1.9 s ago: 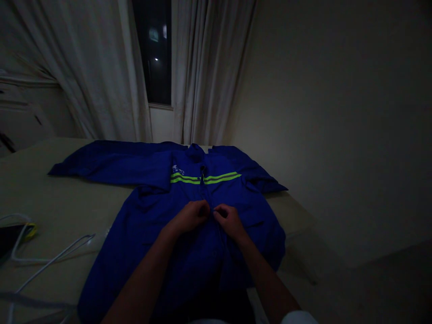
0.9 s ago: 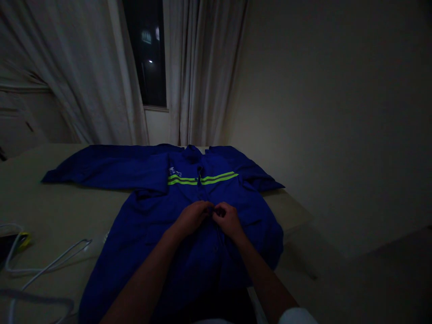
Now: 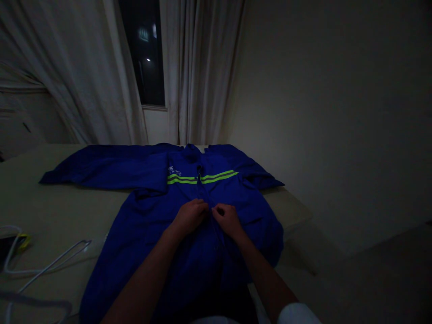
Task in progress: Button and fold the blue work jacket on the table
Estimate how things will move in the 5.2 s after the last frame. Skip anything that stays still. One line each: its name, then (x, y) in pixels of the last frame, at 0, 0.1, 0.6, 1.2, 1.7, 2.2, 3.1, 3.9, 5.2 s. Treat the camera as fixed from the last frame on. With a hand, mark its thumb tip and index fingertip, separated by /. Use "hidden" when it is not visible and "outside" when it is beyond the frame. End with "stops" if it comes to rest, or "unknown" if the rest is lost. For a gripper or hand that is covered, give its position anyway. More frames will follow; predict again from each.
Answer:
right hand: (212, 209)/(213, 216) (211, 211)/(212, 217) (211, 213)/(211, 217) (211, 210)/(211, 216) (211, 209)/(212, 215) (213, 207)/(213, 208) (204, 219)/(208, 216) (204, 217)/(206, 216) (209, 213)/(208, 213)

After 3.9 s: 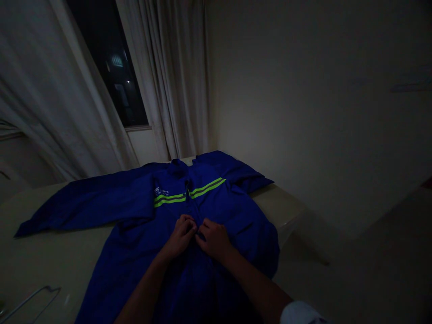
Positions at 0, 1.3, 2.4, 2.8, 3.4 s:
blue work jacket with neon stripes: (192, 241) (190, 245) (191, 232) (189, 227) (191, 226)
left hand: (195, 226)/(195, 230) (195, 237)/(197, 226) (198, 235)/(198, 234) (196, 229)/(198, 227) (178, 201)/(181, 200)

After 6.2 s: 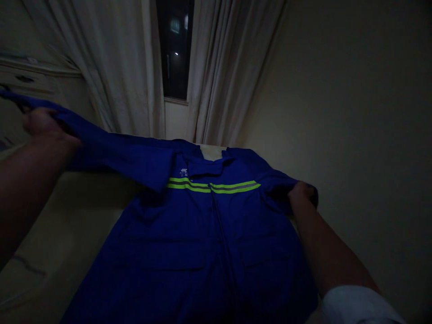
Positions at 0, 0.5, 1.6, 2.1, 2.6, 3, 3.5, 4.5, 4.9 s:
blue work jacket with neon stripes: (208, 232) (202, 237) (207, 223) (202, 204) (196, 209) stops
right hand: (297, 170)/(302, 169) (222, 192)/(219, 181) (246, 180)/(252, 173) (241, 159)/(246, 151) (213, 276)/(208, 254) (220, 268)/(214, 264) (205, 223)/(209, 216) (214, 228)/(215, 226) (216, 225)/(213, 229)

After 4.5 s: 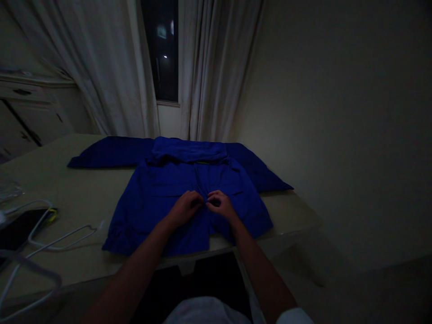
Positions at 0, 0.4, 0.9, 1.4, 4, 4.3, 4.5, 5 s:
blue work jacket with neon stripes: (192, 192) (192, 190) (192, 189) (191, 189) (193, 213) (205, 221) (262, 199) (252, 169)
left hand: (198, 205)/(202, 204) (199, 205)/(205, 203) (202, 203)/(203, 202) (199, 206)/(201, 204) (148, 177)/(146, 188) (162, 181)/(160, 187) (202, 191)/(196, 187) (202, 186)/(201, 175)
right hand: (206, 204)/(207, 202) (207, 201)/(205, 204) (204, 206)/(204, 204) (203, 205)/(203, 204) (252, 200)/(248, 195) (264, 195)/(258, 182) (279, 143)/(274, 136) (226, 159)/(229, 156)

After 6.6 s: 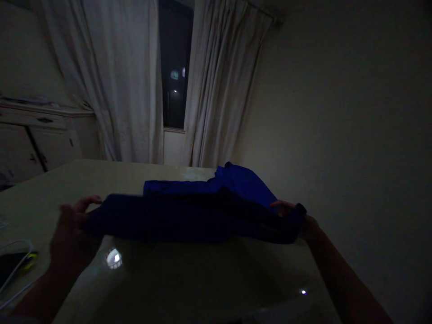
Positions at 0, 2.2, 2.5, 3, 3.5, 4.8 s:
blue work jacket with neon stripes: (192, 213) (194, 247) (195, 244) (197, 241) (196, 242) (193, 240)
left hand: (90, 200)/(111, 199) (158, 192)/(155, 188) (167, 201)/(165, 197) (169, 203)/(167, 198) (169, 206)/(170, 204) (195, 200)/(195, 194)
right hand: (291, 208)/(266, 203) (212, 197)/(213, 190) (207, 189)/(208, 187) (203, 195)/(200, 189) (196, 194)/(198, 193) (198, 194)/(196, 191)

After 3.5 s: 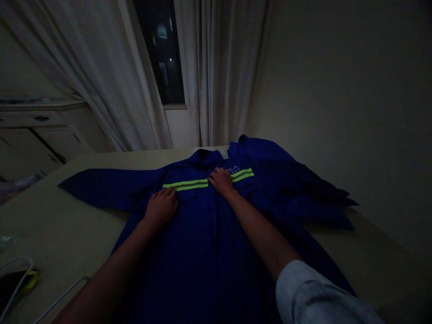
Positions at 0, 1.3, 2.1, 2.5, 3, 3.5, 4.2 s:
left hand: (178, 197)/(179, 194) (207, 186)/(207, 179) stops

